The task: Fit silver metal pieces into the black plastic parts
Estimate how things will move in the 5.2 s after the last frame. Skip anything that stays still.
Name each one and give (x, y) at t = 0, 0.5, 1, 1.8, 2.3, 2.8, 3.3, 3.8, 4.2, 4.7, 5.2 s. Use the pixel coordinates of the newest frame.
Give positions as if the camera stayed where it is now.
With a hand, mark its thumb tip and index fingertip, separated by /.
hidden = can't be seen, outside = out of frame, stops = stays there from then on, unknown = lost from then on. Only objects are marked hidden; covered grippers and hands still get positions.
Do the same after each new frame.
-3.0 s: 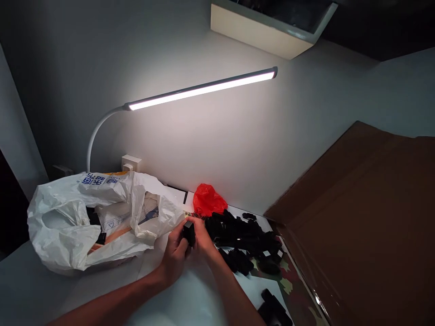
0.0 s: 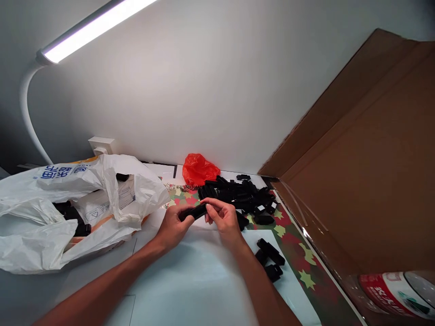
left hand: (193, 217)/(200, 220) (192, 214)/(200, 214) (197, 212)/(198, 214) stops
right hand: (206, 204)/(199, 204) (205, 202)/(198, 203) (200, 207)/(194, 204) (198, 207)/(192, 206) (197, 208)/(192, 207) (197, 207)/(192, 207) (197, 207)/(192, 208) (196, 208)/(192, 210) (195, 208)/(191, 209) (195, 212)/(196, 212) (196, 208)/(193, 208)

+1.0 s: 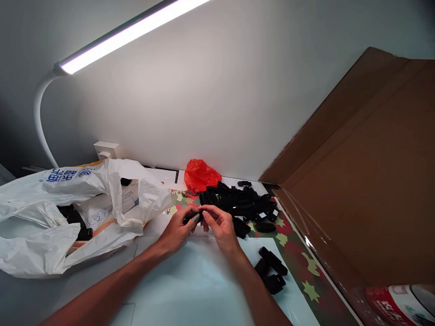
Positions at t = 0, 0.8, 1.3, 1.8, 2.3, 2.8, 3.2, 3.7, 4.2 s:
left hand: (200, 217)/(201, 219) (201, 215)/(198, 223) (201, 216)/(197, 222) (200, 216)/(198, 223) (200, 216)/(200, 223) (199, 218)/(201, 224) (200, 216)/(199, 225) (198, 221)/(198, 230) (199, 218)/(196, 225)

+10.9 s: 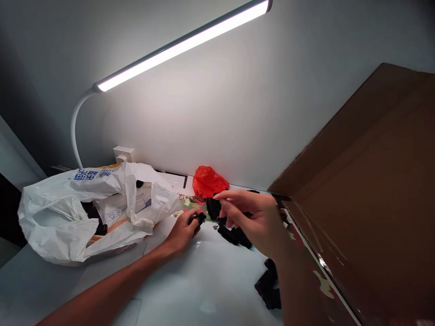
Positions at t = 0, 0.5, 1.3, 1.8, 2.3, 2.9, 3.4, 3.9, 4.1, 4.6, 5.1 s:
left hand: (201, 218)/(203, 222) (204, 219)/(207, 217) (200, 217)/(201, 211) (209, 213)/(204, 215) (211, 212)/(206, 216) (211, 212)/(205, 218) (210, 212)/(206, 217) (211, 212)/(206, 218) (211, 213)/(204, 217) (210, 217)/(202, 218) (209, 218)/(205, 219)
right hand: (219, 199)/(212, 202) (207, 214)/(203, 211) (210, 215)/(214, 212) (210, 214)/(206, 207) (208, 215)/(203, 206) (208, 215)/(202, 208) (208, 215)/(202, 207) (208, 215)/(203, 208) (208, 214)/(203, 208) (211, 212)/(206, 216) (212, 210)/(207, 216)

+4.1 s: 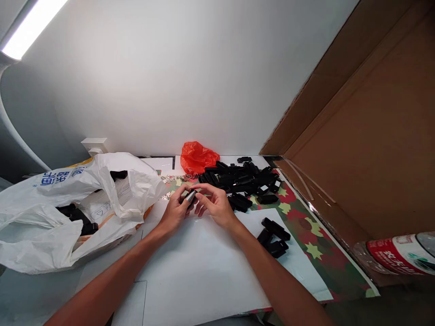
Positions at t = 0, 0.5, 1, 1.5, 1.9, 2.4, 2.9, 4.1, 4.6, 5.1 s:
right hand: (195, 194)/(190, 188) (197, 191)/(195, 196) (197, 189)/(195, 195) (198, 190)/(196, 198) (198, 190)/(196, 200) (198, 190)/(197, 200) (199, 189)/(197, 202) (198, 191)/(196, 205) stops

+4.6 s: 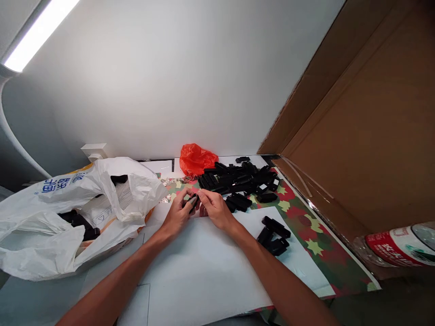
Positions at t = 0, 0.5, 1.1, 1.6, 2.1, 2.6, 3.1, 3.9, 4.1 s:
left hand: (198, 198)/(193, 202) (198, 197)/(194, 202) (200, 198)/(195, 202) (201, 203)/(196, 204) (202, 207)/(195, 206) (202, 205)/(198, 208) stops

